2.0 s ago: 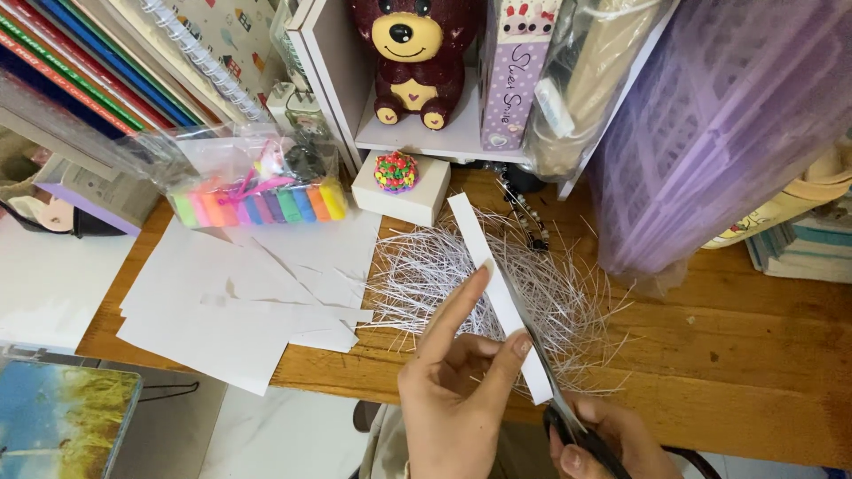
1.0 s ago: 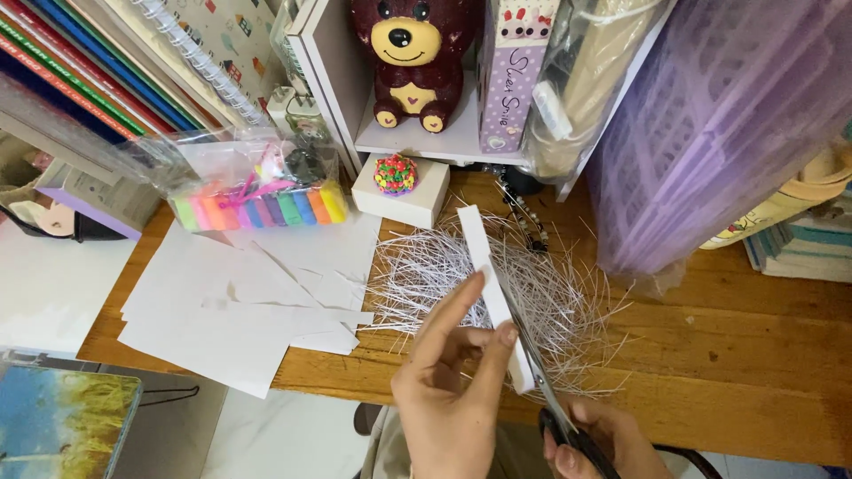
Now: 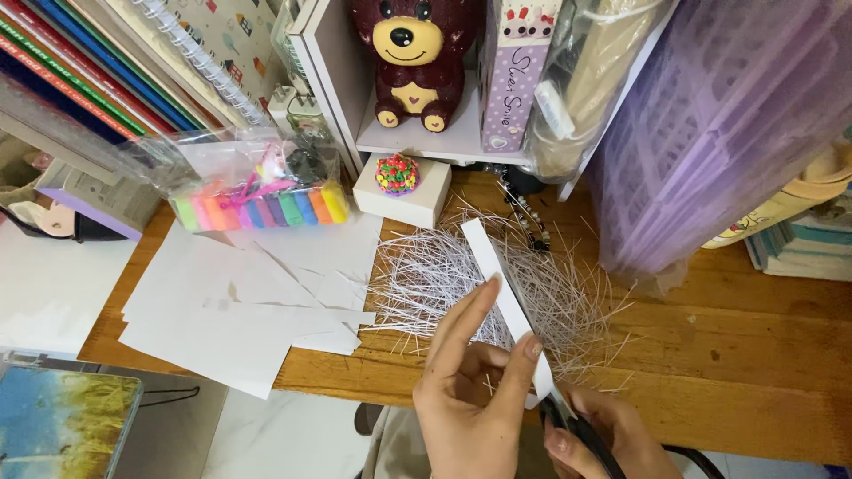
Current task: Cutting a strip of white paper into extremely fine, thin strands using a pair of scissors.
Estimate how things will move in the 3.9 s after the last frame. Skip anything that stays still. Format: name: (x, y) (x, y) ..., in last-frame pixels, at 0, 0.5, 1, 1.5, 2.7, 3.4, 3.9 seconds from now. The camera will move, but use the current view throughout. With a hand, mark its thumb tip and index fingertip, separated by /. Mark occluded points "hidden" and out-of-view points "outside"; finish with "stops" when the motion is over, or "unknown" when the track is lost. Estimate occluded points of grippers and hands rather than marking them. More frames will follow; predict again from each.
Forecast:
white paper strip: (513, 310) (516, 314) (523, 311) (506, 305) (410, 329) (460, 271) (520, 232)
black-handled scissors: (556, 395) (561, 387) (565, 379) (555, 354) (571, 366) (659, 274) (620, 237)
left hand: (535, 342)/(496, 285) (540, 350)/(502, 293) (546, 348)/(512, 293) (528, 338)/(492, 284) (432, 342)/(389, 302) (448, 279)/(436, 277) (541, 247)/(517, 217)
right hand: (547, 432)/(547, 435) (550, 420)/(551, 414) (548, 410)/(549, 414) (554, 395)/(557, 412) (643, 398)/(553, 443) (615, 334)/(620, 332) (570, 282)/(575, 276)

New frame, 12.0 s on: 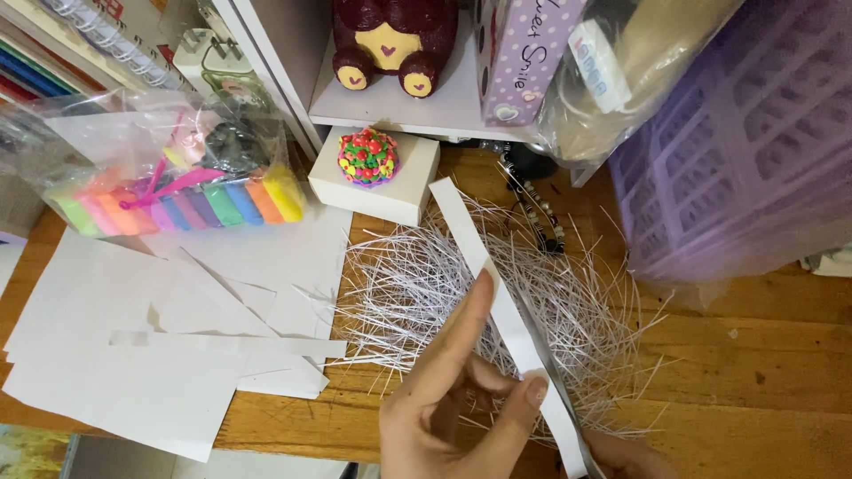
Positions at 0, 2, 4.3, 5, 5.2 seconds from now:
white paper strip: (510, 323) (536, 343) (543, 354) (525, 335) (483, 315)
black-handled scissors: (564, 402) (553, 375) (576, 418) (556, 386) (576, 355)
left hand: (548, 380)/(478, 274) (565, 391)/(497, 288) (570, 396)/(515, 305) (546, 382)/(494, 289) (508, 348)/(451, 268)
right hand: (565, 418)/(555, 442) (575, 434)/(553, 435) (485, 408)/(466, 373) (543, 445)/(529, 430) (558, 428)/(566, 427)

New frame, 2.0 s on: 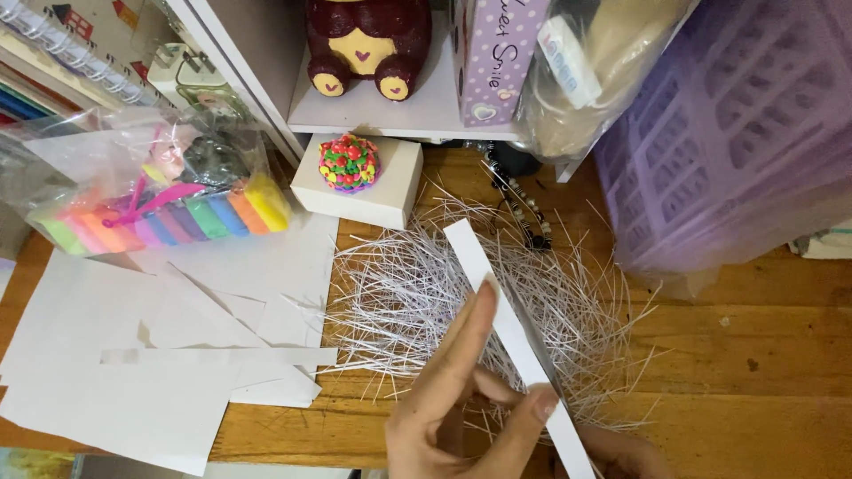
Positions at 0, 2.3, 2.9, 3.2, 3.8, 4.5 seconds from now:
white paper strip: (516, 346) (525, 356) (504, 338) (461, 320) (469, 284) (528, 309)
black-handled scissors: (549, 373) (566, 417) (548, 385) (567, 353) (632, 286) (660, 229)
left hand: (549, 392)/(474, 292) (554, 397)/(495, 308) (529, 384)/(470, 294) (489, 352)/(426, 275) (495, 324)/(446, 260) (564, 374)/(511, 318)
right hand: (571, 431)/(550, 433) (473, 412)/(457, 376) (536, 446)/(523, 430) (550, 427)/(559, 426) (540, 396)/(579, 359) (546, 335)/(582, 319)

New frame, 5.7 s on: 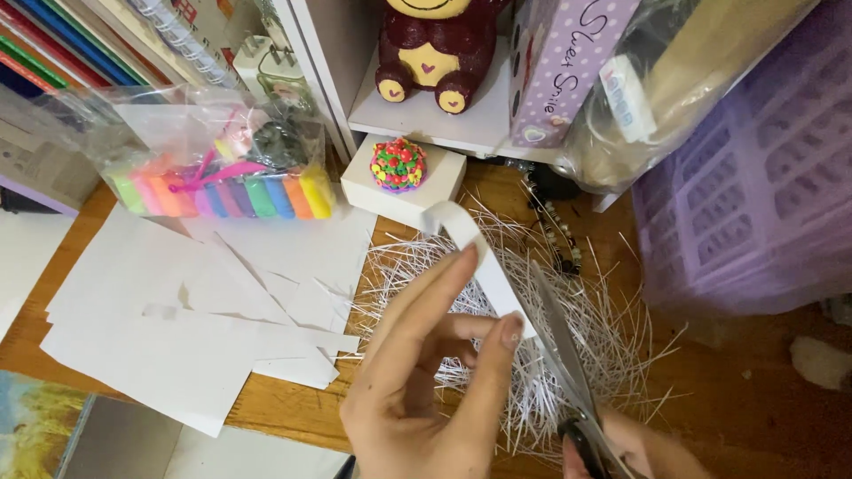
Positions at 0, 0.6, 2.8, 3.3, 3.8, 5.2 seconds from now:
white paper strip: (487, 269) (506, 280) (479, 282) (512, 308) (498, 293) (509, 298)
black-handled scissors: (583, 403) (584, 403) (563, 407) (577, 404) (575, 402) (571, 409)
left hand: (512, 324)/(471, 261) (533, 331)/(491, 266) (501, 316)/(448, 248) (537, 351)/(471, 240) (538, 354)/(465, 239) (534, 347)/(477, 248)
right hand: (581, 426)/(562, 458) (609, 451)/(569, 466) outside/(578, 478) (584, 446)/(570, 474) (571, 469)/(566, 470) (614, 467)/(595, 442)

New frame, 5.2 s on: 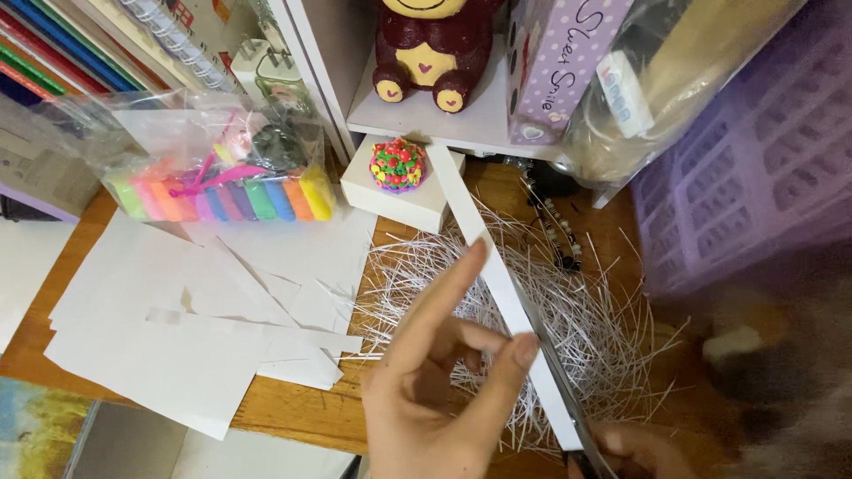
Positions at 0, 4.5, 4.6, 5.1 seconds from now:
white paper strip: (506, 295) (490, 332) (490, 332) (520, 349)
left hand: (533, 343)/(474, 246) (502, 341)/(441, 265) (502, 341)/(441, 266) (541, 363)/(461, 262)

